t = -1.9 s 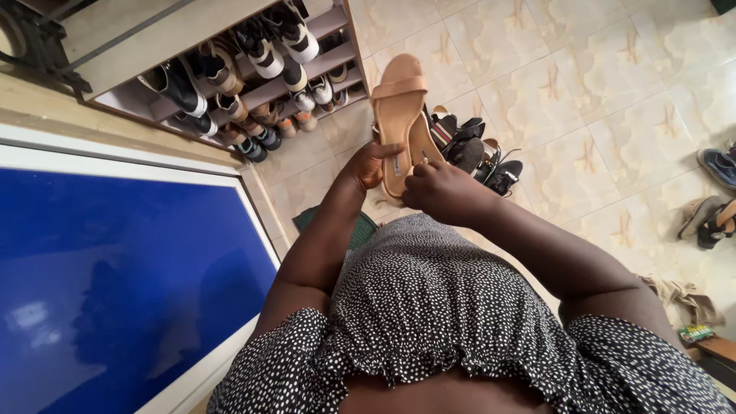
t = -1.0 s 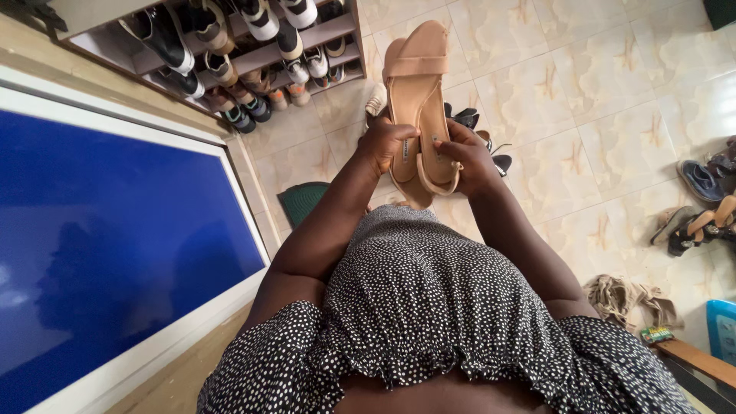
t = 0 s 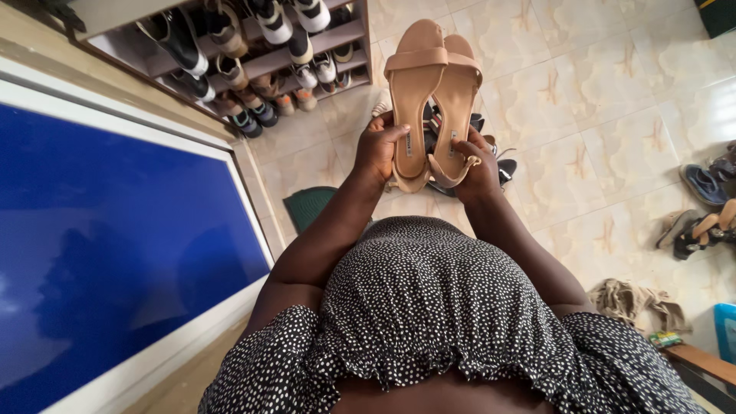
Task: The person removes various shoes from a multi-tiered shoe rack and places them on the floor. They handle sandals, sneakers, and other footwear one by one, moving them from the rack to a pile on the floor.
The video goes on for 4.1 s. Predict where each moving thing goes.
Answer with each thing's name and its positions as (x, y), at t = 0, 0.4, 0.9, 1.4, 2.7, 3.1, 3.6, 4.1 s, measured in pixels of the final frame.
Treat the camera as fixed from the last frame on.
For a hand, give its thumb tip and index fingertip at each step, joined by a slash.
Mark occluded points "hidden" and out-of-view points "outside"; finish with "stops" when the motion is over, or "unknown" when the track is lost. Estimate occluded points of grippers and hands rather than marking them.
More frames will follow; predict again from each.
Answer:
tan ankle-strap heeled sandal: (411, 106) (424, 105) (394, 133) (383, 97) (367, 80) (347, 71) (306, 52) (278, 13)
tan ankle-strap heeled sandal: (457, 113) (451, 106) (413, 93) (431, 110) (421, 76) (400, 64) (359, 35) outside
left hand: (405, 127)/(407, 111) (412, 122)/(416, 107) (387, 129)/(386, 101) (375, 126)/(381, 113) (369, 135)/(361, 88) (349, 133)/(339, 81) (316, 130)/(301, 68) (296, 122)/(254, 29)
right hand: (455, 143)/(449, 122) (439, 142)/(440, 115) (421, 135)/(411, 115) (444, 121)/(431, 106) (420, 133)/(417, 94) (400, 138)/(394, 82) (373, 119)/(363, 59) (389, 111)/(372, 10)

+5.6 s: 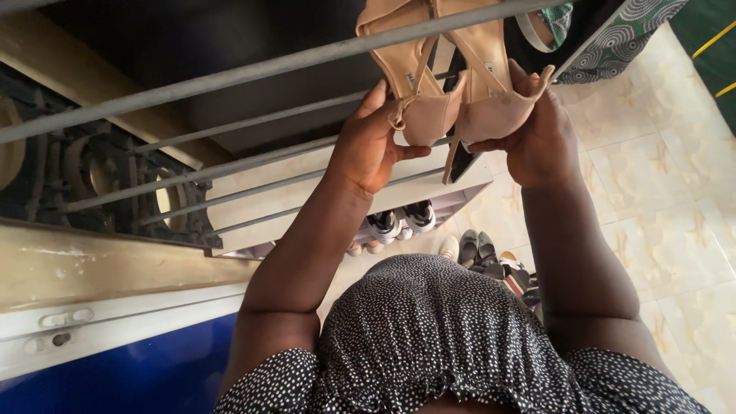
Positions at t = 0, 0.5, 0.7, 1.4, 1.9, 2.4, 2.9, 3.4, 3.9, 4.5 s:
tan ankle-strap heeled sandal: (488, 58) (487, 53) (484, 52) (480, 53) (482, 56) (484, 55) (485, 47) (477, 46) (477, 50) (480, 54)
left hand: (399, 98)/(405, 70) (405, 95)/(406, 66) (407, 92)/(410, 66) (418, 98)/(410, 70) (427, 140)/(404, 78) (456, 156)/(438, 99) (447, 152)/(433, 120) (438, 148)/(429, 100) (419, 149)/(422, 96) (432, 151)/(421, 101)
right hand: (544, 77)/(495, 62) (552, 77)/(506, 57) (551, 82)/(503, 58) (519, 117)/(508, 68) (461, 129)/(511, 83) (473, 123)/(521, 83) (474, 118)/(526, 76) (462, 125)/(516, 80) (467, 125)/(515, 81) (466, 124)/(533, 76)

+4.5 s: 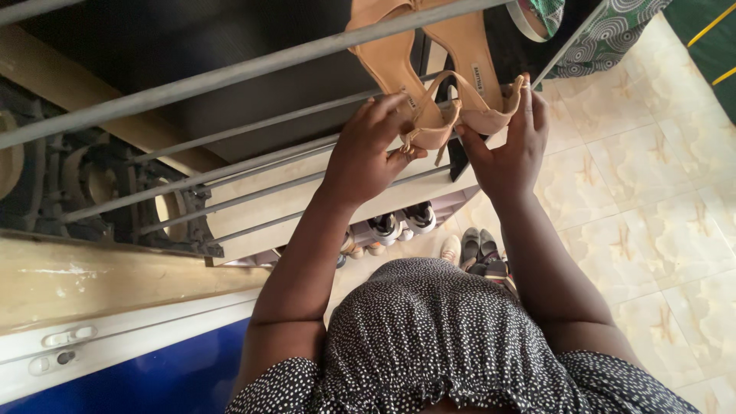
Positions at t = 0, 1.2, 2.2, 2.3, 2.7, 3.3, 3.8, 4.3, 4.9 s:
tan ankle-strap heeled sandal: (398, 74) (406, 76) (405, 79) (405, 80) (407, 88) (406, 84) (410, 91) (412, 87) (416, 85)
tan ankle-strap heeled sandal: (470, 58) (475, 64) (474, 72) (475, 74) (476, 80) (480, 74) (482, 80) (484, 76) (486, 74)
left hand: (425, 158)/(412, 108) (438, 147)/(416, 127) (441, 132)/(409, 95) (439, 130)/(411, 96) (434, 130)/(401, 97) (425, 129)/(396, 104) (433, 132)/(394, 100) (436, 132)/(394, 97) (445, 122)/(402, 98)
right hand: (459, 128)/(525, 79) (457, 128)/(517, 79) (452, 116)/(495, 77) (451, 114)/(495, 76) (454, 113)/(499, 68) (464, 109)/(512, 70) (462, 110)/(518, 69) (464, 109)/(511, 74) (469, 108)/(517, 73)

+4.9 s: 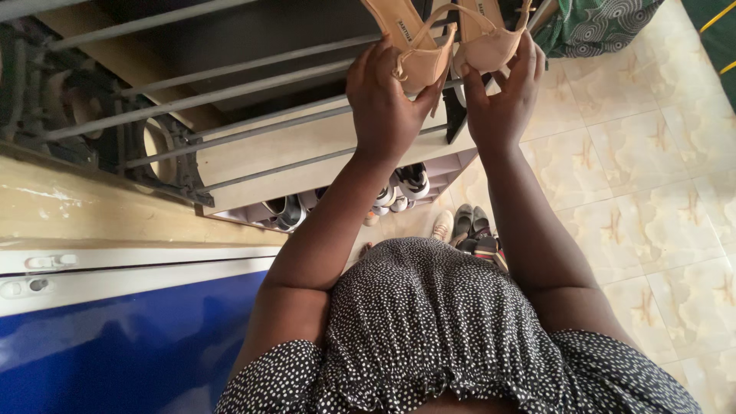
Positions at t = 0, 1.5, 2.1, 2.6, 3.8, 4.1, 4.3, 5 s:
chunky black and white sneaker: (385, 193) (385, 193) (385, 193) (385, 193) (385, 193) (385, 193) (385, 193) (332, 185)
chunky black and white sneaker: (414, 182) (414, 182) (414, 182) (414, 182) (414, 182) (414, 182) (414, 182) (354, 179)
left hand: (438, 77)/(394, 44) (438, 222)/(418, 182) (425, 244)/(408, 199) (394, 257)/(373, 209) (388, 259)/(366, 218) (375, 234)/(355, 204) (367, 220)/(353, 194) (356, 195)/(354, 185)
right hand: (466, 67)/(519, 29) (438, 217)/(459, 168) (426, 240)/(443, 195) (395, 252)/(410, 211) (388, 253)/(390, 212) (372, 232)/(368, 199) (368, 220)/(369, 190) (377, 191)/(374, 171)

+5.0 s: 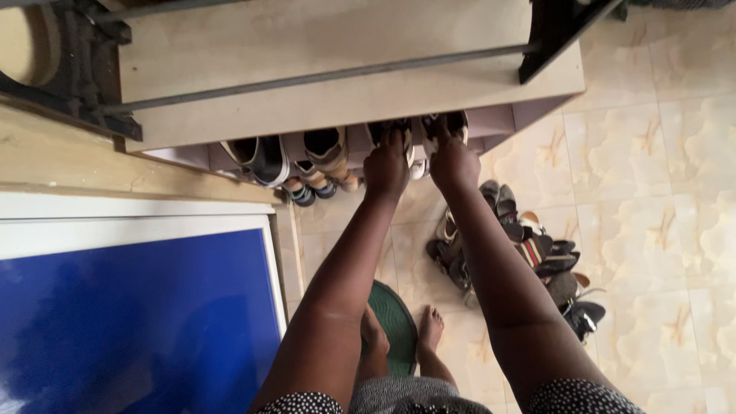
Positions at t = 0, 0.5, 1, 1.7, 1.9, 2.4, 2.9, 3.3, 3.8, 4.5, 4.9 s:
chunky black and white sneaker: (391, 136) (385, 161) (360, 260) (322, 295) (300, 290) (288, 285) (276, 279) (274, 316) stops
chunky black and white sneaker: (445, 130) (438, 154) (409, 256) (350, 284) (325, 275) (307, 272) (295, 265) (296, 306) stops
black canvas sneaker with white toe cap: (261, 159) (261, 159) (261, 159) (261, 159) (261, 159) (261, 159) (261, 159) (261, 159) (228, 142) (259, 195) (303, 295)
beige striped sneaker with blue inside: (325, 151) (325, 151) (325, 151) (325, 151) (325, 151) (325, 151) (325, 151) (325, 151) (318, 131) (318, 175) (349, 265)
left hand: (397, 152)/(398, 134) (407, 194)/(402, 180) (398, 320)/(393, 305) (364, 344)/(359, 328) (342, 327)/(334, 311) (320, 318)/(313, 307) (283, 269)/(286, 262) (280, 168)/(203, 166) (258, 150)/(219, 140) (291, 234)/(268, 231) (334, 340)/(318, 333)
right hand: (438, 154)/(441, 115) (433, 187)/(435, 173) (421, 309)/(423, 299) (378, 325)/(373, 316) (352, 308)/(347, 302) (317, 304)/(313, 294) (296, 273)/(300, 255) (277, 169)/(324, 135) (289, 148)/(328, 120) (323, 219)/(339, 193) (358, 323)/(372, 296)

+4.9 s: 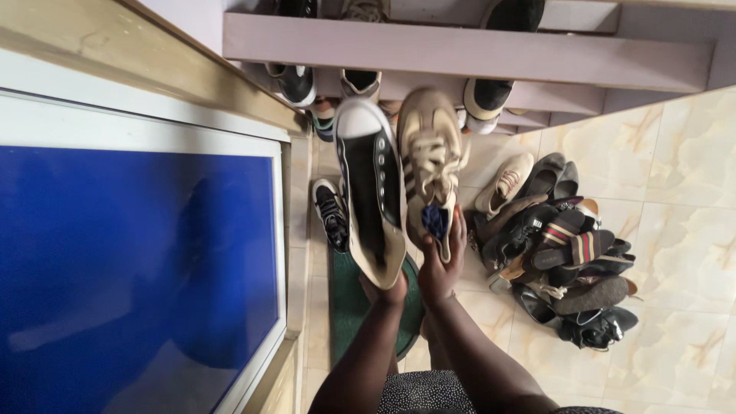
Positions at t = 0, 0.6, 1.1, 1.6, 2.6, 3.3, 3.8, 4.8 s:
black canvas sneaker with white toe cap: (370, 190) (394, 210) (380, 201) (383, 196) (396, 210) stops
beige striped sneaker with blue inside: (431, 170) (433, 207) (415, 204) (417, 195) (419, 210) stops
beige striped sneaker with dark inside: (361, 80) (361, 80) (361, 80) (361, 80) (361, 80) (370, 103) (354, 182) (294, 234)
black sneaker with cream sole: (490, 92) (490, 92) (490, 92) (490, 92) (477, 106) (421, 113) (406, 180) (346, 220)
left hand: (391, 246)/(374, 233) (401, 223)/(391, 223) (392, 224)/(369, 206) (406, 228)/(380, 209) (380, 114)/(348, 125) (374, 129)/(353, 118) (377, 228)/(357, 209) (339, 245)/(335, 241)
right hand: (429, 237)/(454, 212) (435, 229)/(447, 219) (415, 218)/(429, 206) (401, 219)/(409, 205) (465, 95)/(490, 86) (416, 131)/(431, 116) (401, 225)/(416, 206) (346, 254)/(363, 226)

